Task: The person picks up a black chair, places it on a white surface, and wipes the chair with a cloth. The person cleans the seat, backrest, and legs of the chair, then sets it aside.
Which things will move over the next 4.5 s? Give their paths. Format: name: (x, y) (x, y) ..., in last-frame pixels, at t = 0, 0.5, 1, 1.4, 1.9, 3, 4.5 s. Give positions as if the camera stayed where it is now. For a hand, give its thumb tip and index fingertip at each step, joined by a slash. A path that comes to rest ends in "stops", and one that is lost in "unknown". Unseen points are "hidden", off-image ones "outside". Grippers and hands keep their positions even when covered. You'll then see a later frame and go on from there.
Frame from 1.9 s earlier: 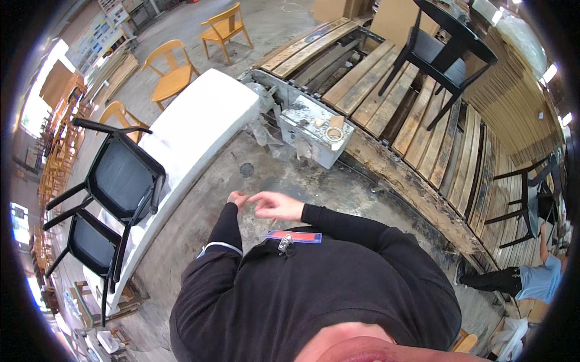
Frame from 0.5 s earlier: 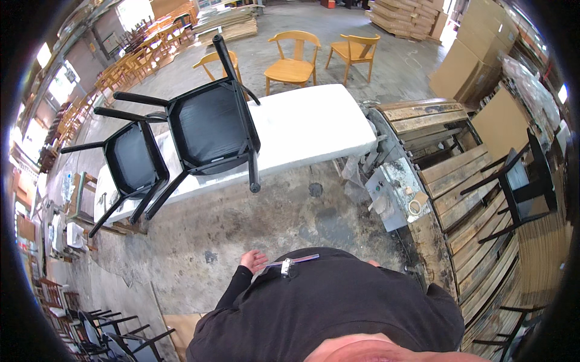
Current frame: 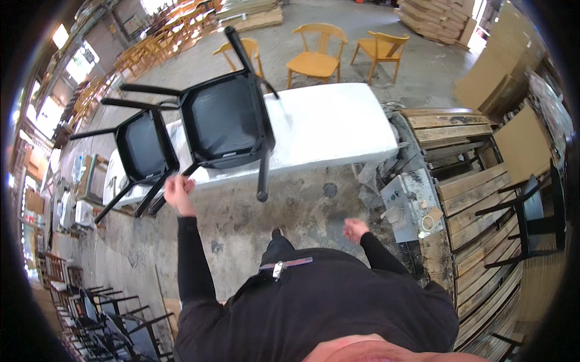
black wooden chair: (224, 119) (226, 117) (226, 119) (227, 121) (278, 106) (343, 100) (343, 98)
left hand: (178, 174)/(180, 177) (151, 87)/(141, 90) (155, 84)/(155, 87) (153, 82)/(154, 86) (201, 52)/(202, 56) (274, 44)/(275, 47) (291, 39)/(284, 38)
right hand: (345, 220)/(345, 222) (264, 164)/(265, 172) (258, 166)/(259, 168) (260, 163)/(261, 165) (315, 159)/(315, 162) (383, 148)/(387, 150) (387, 145)/(388, 150)

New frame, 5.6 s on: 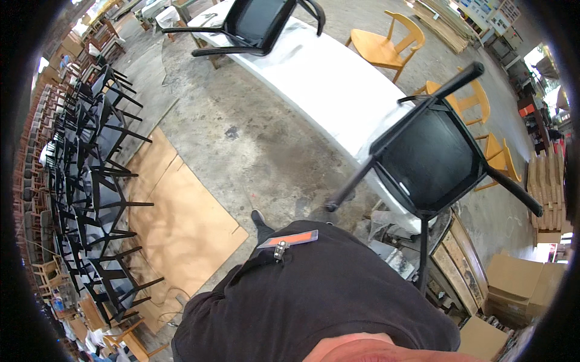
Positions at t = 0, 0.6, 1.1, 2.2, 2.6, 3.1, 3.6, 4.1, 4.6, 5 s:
black wooden chair: (258, 20) (258, 20) (258, 20) (261, 16) (262, 15) (263, 14) (266, 19) (313, 44) (340, 62) (345, 67)
left hand: (260, 264)/(255, 265) (195, 140)/(195, 147) (165, 158)/(164, 164) outside outside outside outside outside outside outside
right hand: (365, 254)/(366, 258) (296, 216)/(299, 218) (269, 91)/(271, 101) (241, 59)/(239, 63) (240, 62)/(238, 65) (245, 60)/(243, 62) (246, 66)/(245, 69) (286, 105)/(285, 108) (316, 123)/(315, 126) (323, 127)/(322, 131)

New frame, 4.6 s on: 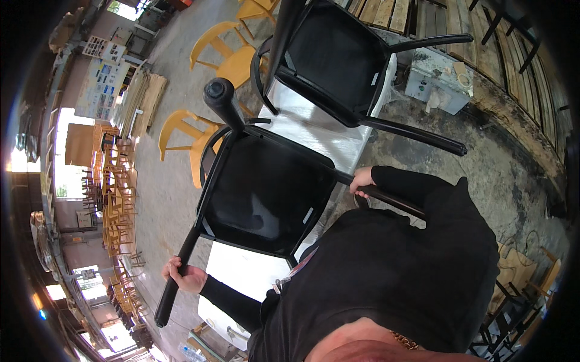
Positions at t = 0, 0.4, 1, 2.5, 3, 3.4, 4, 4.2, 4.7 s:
left hand: (167, 265)/(171, 269) (173, 257)/(177, 262) (174, 262)/(178, 266) (369, 322)/(377, 320) (418, 307)/(421, 289) (423, 323)/(426, 315) outside/(427, 359) outside outside
right hand: (349, 194)/(354, 193) (350, 184)/(354, 184) (351, 188)/(356, 188) (342, 166)/(349, 167) (390, 212)/(392, 209) (372, 247)/(369, 243) (355, 330)/(355, 327) (360, 343)/(359, 341) outside

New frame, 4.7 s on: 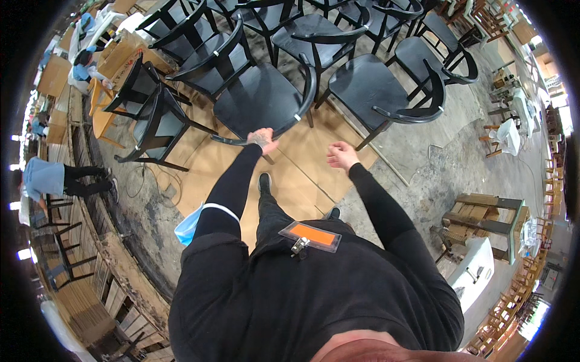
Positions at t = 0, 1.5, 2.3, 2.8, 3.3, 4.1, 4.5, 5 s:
black wooden chair: (258, 101) (280, 137) (285, 139) (338, 190) (442, 245) (527, 303) (506, 313) (467, 321)
left hand: (277, 146)/(271, 133) (273, 97)/(263, 90) (265, 97)/(267, 86) (338, 152)/(345, 141) (478, 253)/(484, 238) unknown
right hand: (329, 145)/(332, 145) (346, 184)/(352, 188) (352, 244)/(361, 251) (361, 337)/(359, 341) outside outside (447, 339)/(445, 332) (439, 349)/(437, 341)

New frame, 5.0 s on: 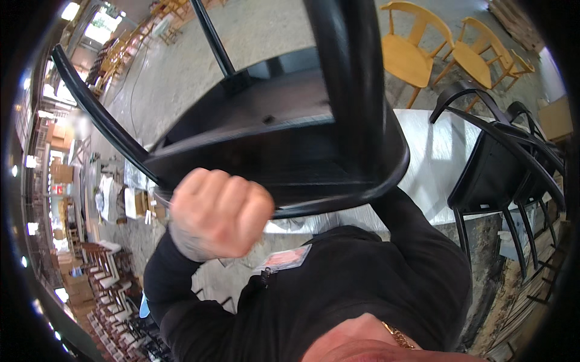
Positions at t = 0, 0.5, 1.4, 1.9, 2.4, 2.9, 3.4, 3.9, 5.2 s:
black wooden chair: (276, 136) (254, 176) (326, 179) (387, 124) (416, 216) (383, 256) (391, 242) (411, 212) (390, 190)
left hand: (242, 196)/(242, 202) (281, 262)/(276, 263) (63, 99)/(66, 106) outside/(132, 1) (201, 243)/(182, 215) (290, 299)/(286, 298) (300, 296)/(295, 293) (325, 270)/(318, 262) (308, 262)/(318, 259)
right hand: (353, 122)/(346, 125) (492, 214)/(434, 17) unknown

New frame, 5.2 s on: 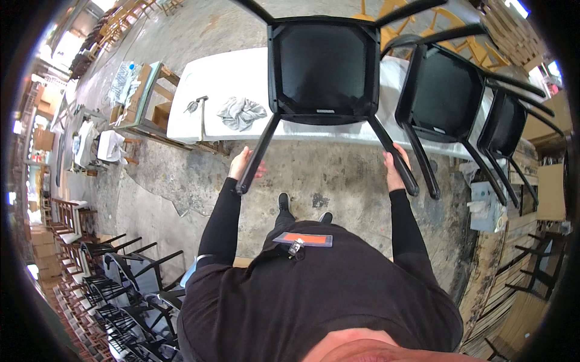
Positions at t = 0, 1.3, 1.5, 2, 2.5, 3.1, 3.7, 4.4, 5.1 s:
black wooden chair: (324, 71) (307, 67) (307, 67) (304, 70) (295, 66) (292, 66) (318, 64) (325, 74) (327, 78)
gray cloth: (240, 113) (257, 174) (275, 129) (267, 167) (266, 180) (274, 190) (271, 205) (368, 125) (375, 141)
left hand: (247, 146)/(258, 150) (220, 167)/(220, 153) (252, 178)/(232, 153) (259, 191)/(261, 161) (259, 189)/(262, 159) (257, 189)/(259, 158) (250, 173)/(236, 150) (250, 178)/(243, 163) (248, 178)/(243, 163)
right hand: (387, 153)/(394, 144) (241, 183)/(241, 169) (262, 123)/(267, 124) (260, 135)/(278, 131) (254, 150)/(249, 151) (251, 164)/(251, 160) (265, 177)/(262, 173) (365, 126)/(381, 113) (373, 144)/(387, 129)

